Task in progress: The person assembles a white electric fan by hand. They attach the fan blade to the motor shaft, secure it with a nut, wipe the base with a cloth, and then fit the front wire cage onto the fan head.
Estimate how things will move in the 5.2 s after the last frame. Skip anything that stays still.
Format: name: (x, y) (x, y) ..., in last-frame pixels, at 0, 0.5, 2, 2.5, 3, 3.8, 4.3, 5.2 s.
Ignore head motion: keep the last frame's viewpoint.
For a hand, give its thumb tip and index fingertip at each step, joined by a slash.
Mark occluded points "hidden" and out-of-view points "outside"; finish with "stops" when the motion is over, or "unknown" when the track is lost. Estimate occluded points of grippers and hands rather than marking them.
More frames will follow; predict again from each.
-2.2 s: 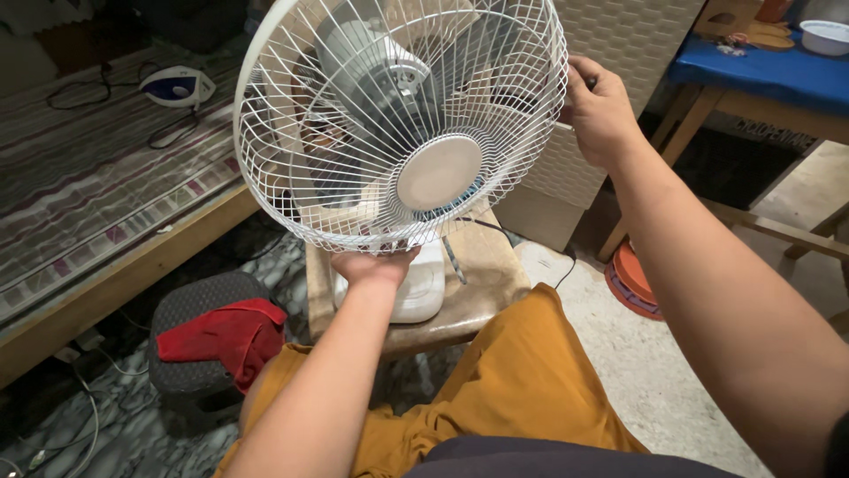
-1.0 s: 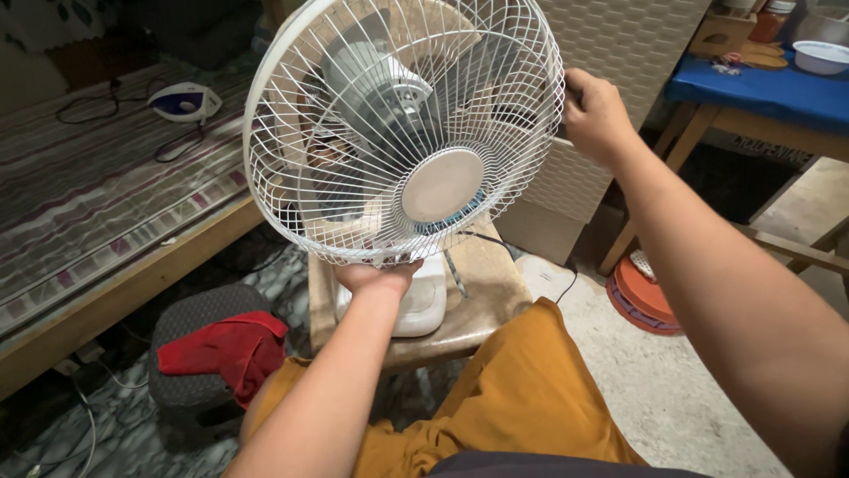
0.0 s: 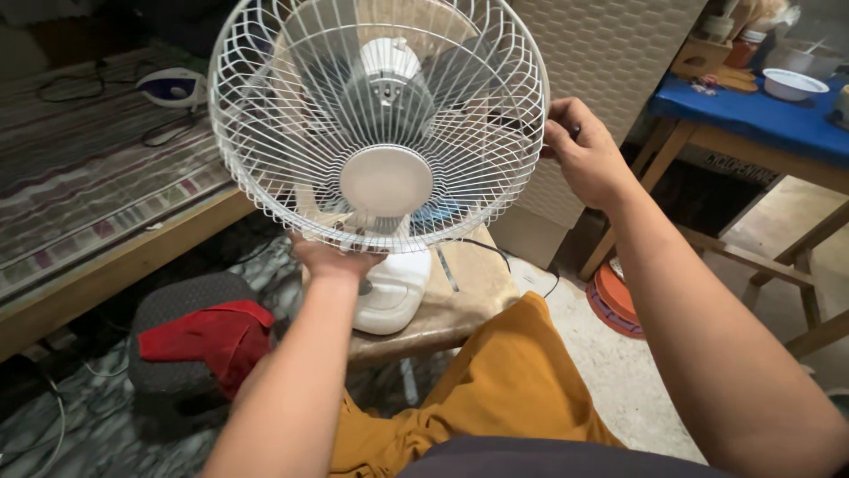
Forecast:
small black-handled screwdriver: (574, 131) (577, 130) hidden (571, 29) outside outside stops
left hand: (294, 206)/(342, 183) (293, 219)/(333, 205) (292, 218)/(322, 219) (294, 214)/(324, 215) (295, 215)/(321, 218) (295, 205)/(320, 214) (292, 207)/(320, 218) (292, 208)/(324, 222)
right hand: (545, 121)/(537, 118) (546, 120)/(537, 115) (535, 44)/(533, 32) (531, 29)/(517, 9) outside outside/(510, 2) outside outside

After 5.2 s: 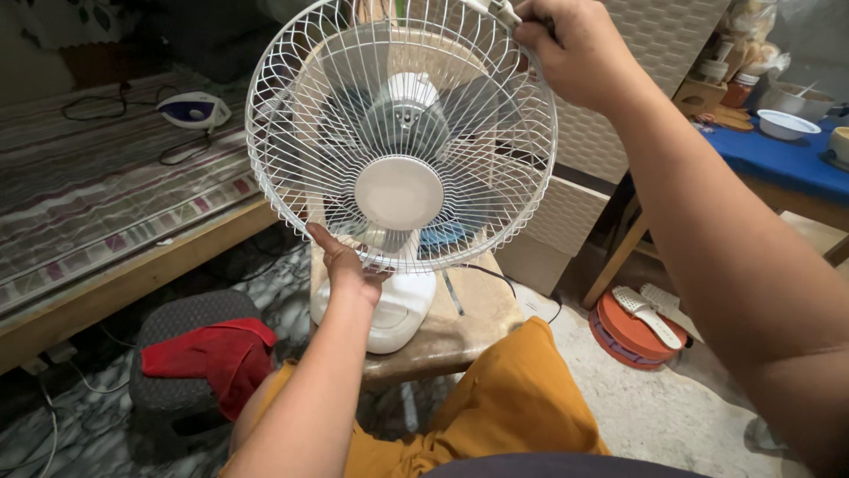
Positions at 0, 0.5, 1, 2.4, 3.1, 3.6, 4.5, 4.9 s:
small black-handled screwdriver: (550, 28) (549, 44) (585, 67) (564, 83) (577, 148) (571, 156) (550, 204) (541, 226)
left hand: (307, 226)/(334, 241) (304, 226)/(331, 241) (306, 222)/(330, 240) (299, 211)/(331, 228) (298, 213)/(328, 224) (295, 214)/(331, 221) (298, 212)/(344, 218) (298, 212)/(344, 219)
right hand: (516, 29)/(514, 32) (514, 37)/(516, 27) (531, 42)/(527, 45) (526, 28)/(510, 33) (537, 111)/(530, 104) (536, 109)/(522, 104) (552, 126)/(520, 140) (536, 191)/(519, 182)

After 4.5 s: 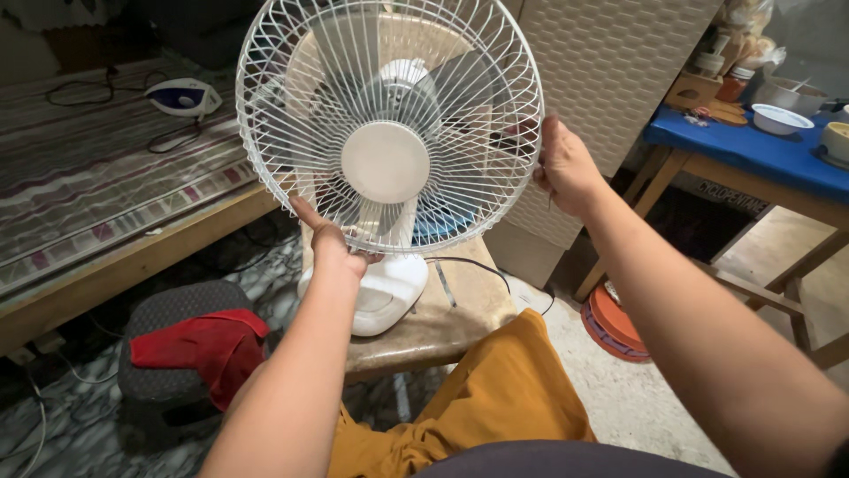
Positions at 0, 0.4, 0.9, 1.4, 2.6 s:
small black-handled screwdriver: (549, 194) (539, 216) (527, 240) (532, 238) (529, 223)
right hand: (552, 113)/(519, 128) (535, 181)/(517, 172) (513, 207)/(508, 192) (514, 205)/(501, 189) (513, 201)/(493, 182)

